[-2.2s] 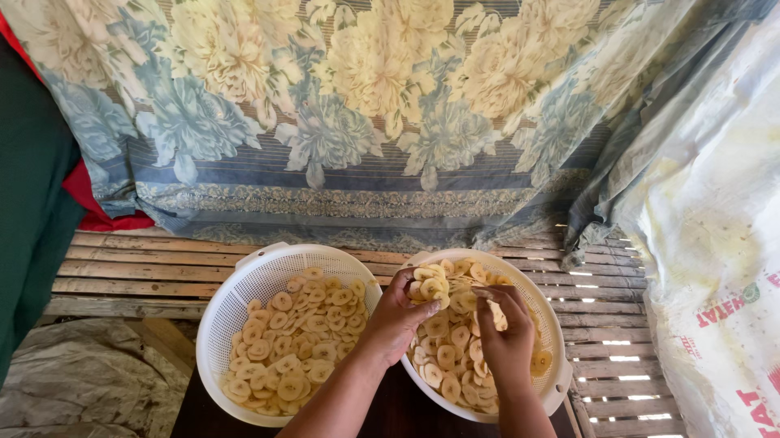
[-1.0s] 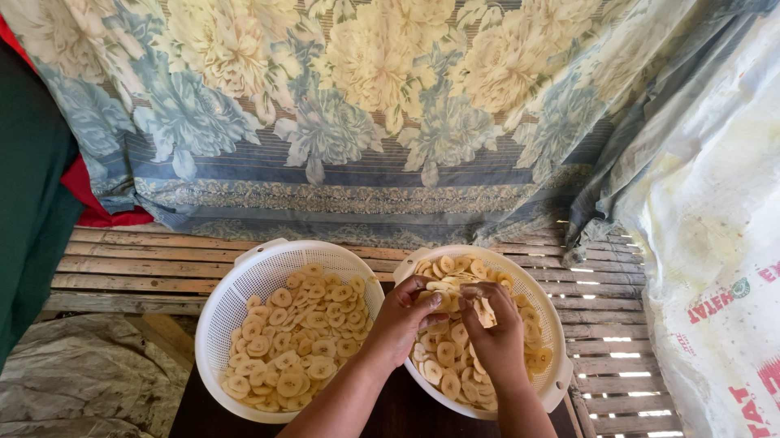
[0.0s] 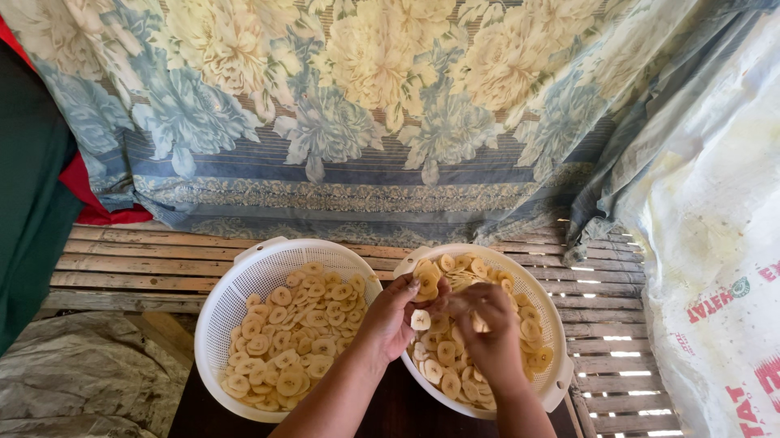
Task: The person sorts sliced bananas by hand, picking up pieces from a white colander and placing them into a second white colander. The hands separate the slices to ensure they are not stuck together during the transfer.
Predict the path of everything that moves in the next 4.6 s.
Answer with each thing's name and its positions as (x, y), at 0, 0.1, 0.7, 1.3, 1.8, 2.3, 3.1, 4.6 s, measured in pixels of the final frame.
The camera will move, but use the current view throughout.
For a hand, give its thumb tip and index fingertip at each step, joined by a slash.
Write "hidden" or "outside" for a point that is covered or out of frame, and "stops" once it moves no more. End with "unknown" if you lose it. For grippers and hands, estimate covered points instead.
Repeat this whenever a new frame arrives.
handful of banana slices: (425, 282) (425, 279) (443, 290) (445, 291) (446, 293) (437, 287) (443, 292) hidden
small stack of banana slices: (480, 321) (480, 320) (481, 313) (502, 309) (486, 309) (511, 305) hidden (496, 305)
left hand: (417, 280)/(433, 277) (413, 281)/(430, 272) (436, 305)/(443, 281) (438, 300)/(448, 281) (434, 294)/(443, 288) (428, 289)/(434, 283) (435, 301)/(431, 266) (432, 297)/(433, 245)
right hand: (454, 305)/(446, 301) (431, 333)/(425, 322) (456, 304)/(466, 289) (480, 291)/(479, 297) (463, 298)/(463, 287) (492, 285)/(496, 279) (445, 313)/(443, 292) (476, 290)/(482, 284)

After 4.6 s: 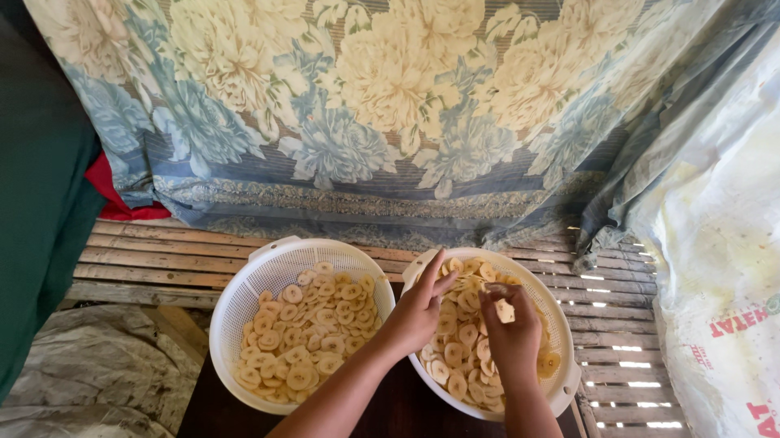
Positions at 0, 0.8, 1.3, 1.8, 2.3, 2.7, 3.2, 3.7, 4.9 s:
handful of banana slices: hidden hidden hidden (346, 323) (439, 288) (451, 295) (445, 296) (442, 292) (452, 295)
small stack of banana slices: (505, 311) (499, 311) (498, 316) (499, 320) (486, 323) (475, 325) (507, 315) (516, 321) (482, 332)
left hand: (439, 302)/(441, 248) (341, 372)/(343, 335) (336, 386)/(336, 374) (345, 341)/(350, 330) (438, 293)/(444, 281) (438, 304)/(449, 283) (430, 290)/(448, 282) (435, 294)/(448, 281) (444, 309)/(455, 290)
right hand: (484, 295)/(490, 290) (484, 297)/(485, 288) (484, 300)/(482, 291) (482, 304)/(482, 294) (450, 314)/(451, 291) (453, 316)/(457, 295) (495, 307)/(499, 290) (500, 304)/(497, 294) (459, 319)/(458, 304)

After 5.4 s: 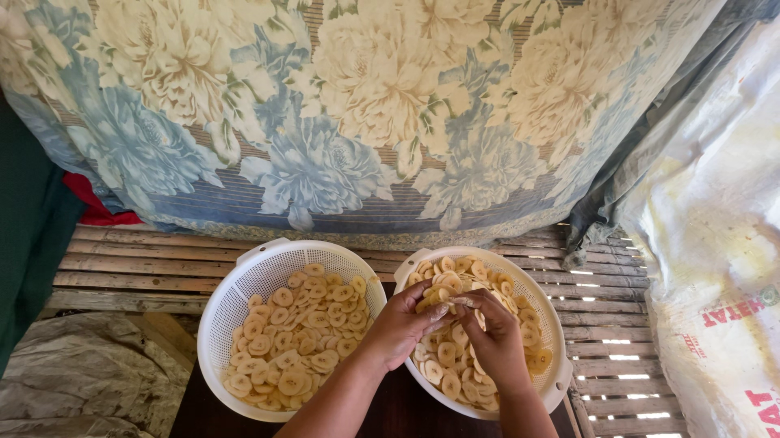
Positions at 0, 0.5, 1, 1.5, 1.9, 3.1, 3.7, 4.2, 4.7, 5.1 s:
handful of banana slices: (436, 298) (435, 290) (436, 290) (435, 298) (438, 303) (435, 289) (429, 274) (445, 291) (441, 295) (451, 303)
small stack of banana slices: (480, 319) (508, 312) (464, 322) (493, 320) (468, 328) (503, 321) (517, 314) (515, 316) (514, 319) (493, 322)
left hand: (442, 305)/(450, 286) (430, 303)/(428, 281) (425, 313)/(434, 274) (425, 318)/(436, 276) (425, 304)/(442, 282) (425, 304)/(428, 265) (430, 304)/(427, 265) (443, 306)/(451, 296) (430, 298)/(442, 292) (440, 309)/(443, 304)
right hand: (459, 311)/(453, 299) (491, 296)/(489, 286) (440, 317)/(447, 301) (466, 301)/(469, 295) (445, 323)/(448, 308) (480, 306)/(487, 305) (503, 293)/(502, 286) (456, 311)/(456, 288) (496, 299)/(498, 289) (473, 305)/(470, 294)

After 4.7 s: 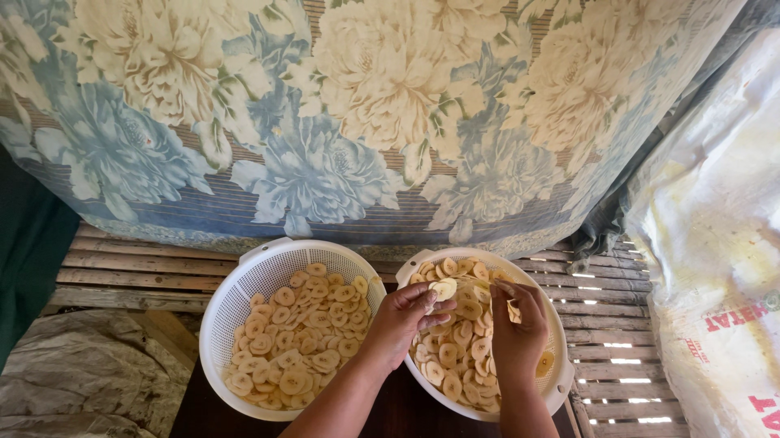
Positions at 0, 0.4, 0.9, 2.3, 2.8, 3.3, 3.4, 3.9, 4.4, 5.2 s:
handful of banana slices: hidden hidden hidden (302, 365) (300, 368) (277, 360) (280, 352) (316, 273) (410, 261) (417, 260)
small stack of banana slices: (513, 313) (493, 315) (482, 318) (507, 312) (506, 313) (507, 313) (507, 312) (493, 307) (470, 301) (473, 293)
left hand: (431, 293)/(442, 287) (440, 303)/(443, 298) (438, 301)/(440, 299) (302, 390)/(303, 351) (298, 399)/(305, 356) (267, 384)/(297, 348) (277, 371)/(301, 335) (320, 271)/(332, 262) (411, 260)/(410, 245) (430, 262)/(425, 243)
right hand: (496, 293)/(498, 284) (473, 299)/(471, 288) (456, 308)/(460, 287) (488, 291)/(492, 286) (485, 291)/(490, 286) (486, 290)/(489, 283) (485, 289)/(488, 283) (473, 289)/(474, 280) (445, 291)/(451, 270) (453, 283)/(456, 264)

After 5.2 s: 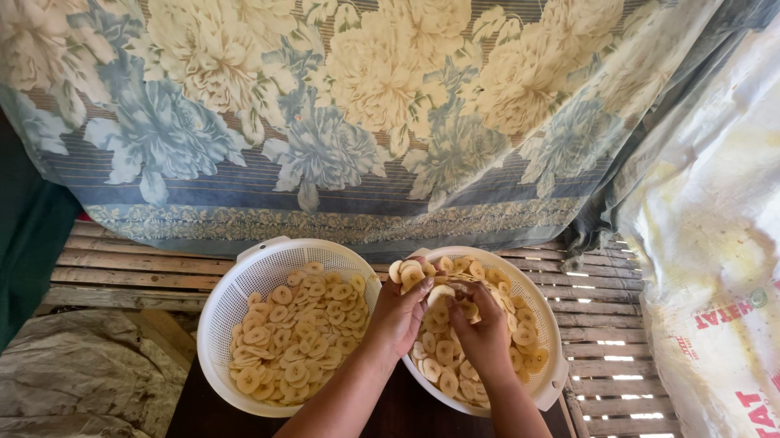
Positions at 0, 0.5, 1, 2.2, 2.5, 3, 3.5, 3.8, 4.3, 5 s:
handful of banana slices: (416, 279) (417, 282) (424, 289) (433, 300) (434, 299) (440, 301) (441, 299) (442, 300) (435, 299) (423, 309)
small stack of banana slices: (472, 313) (485, 308) (500, 309) (476, 328) (497, 313) (496, 311) (493, 314) (499, 313) (489, 316) (477, 318)
left hand: (429, 280)/(424, 261) (410, 278)/(424, 264) (432, 285)/(435, 281) (446, 310)/(447, 304) (436, 294)/(439, 295) (440, 302)/(442, 300) (441, 300)/(441, 300) (442, 300)/(443, 300) (434, 299)/(437, 285) (420, 294)/(438, 274)
right hand: (451, 302)/(454, 283) (465, 293)/(468, 279) (484, 288)/(485, 279) (455, 310)/(445, 297) (481, 296)/(475, 283) (479, 293)/(476, 291) (471, 296)/(467, 285) (480, 295)/(473, 293) (461, 298)/(462, 287) (457, 307)/(464, 290)

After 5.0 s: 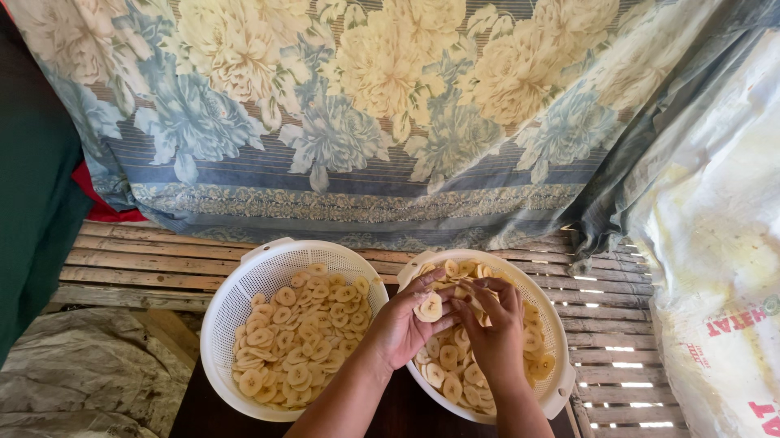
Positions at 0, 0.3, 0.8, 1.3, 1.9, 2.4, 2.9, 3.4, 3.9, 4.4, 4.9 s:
handful of banana slices: (429, 305) (433, 303) (433, 306) (444, 303) (448, 295) (440, 276) (437, 286) (432, 285) (426, 279) (435, 276) (434, 276)
small stack of banana slices: (483, 315) (504, 312) (513, 321) hidden hidden hidden hidden hidden hidden hidden hidden
left hand: (426, 290)/(444, 272) (433, 312)/(436, 266) (434, 299)/(430, 266) (431, 306)/(442, 264) (441, 306)/(447, 261) (439, 281)/(436, 257) (421, 276)/(435, 254) (418, 271)/(425, 254) (421, 271)/(425, 255) (434, 276)/(440, 261) (431, 278)/(430, 258)
right hand: (462, 305)/(469, 287) (482, 300)/(487, 294) (496, 296)/(485, 291) (440, 312)/(449, 295) (464, 296)/(457, 289) (453, 282)/(456, 264) (451, 286)/(453, 269) (437, 302)/(439, 277) (478, 269)/(475, 271) (441, 292)/(440, 275) (439, 294)/(442, 269)

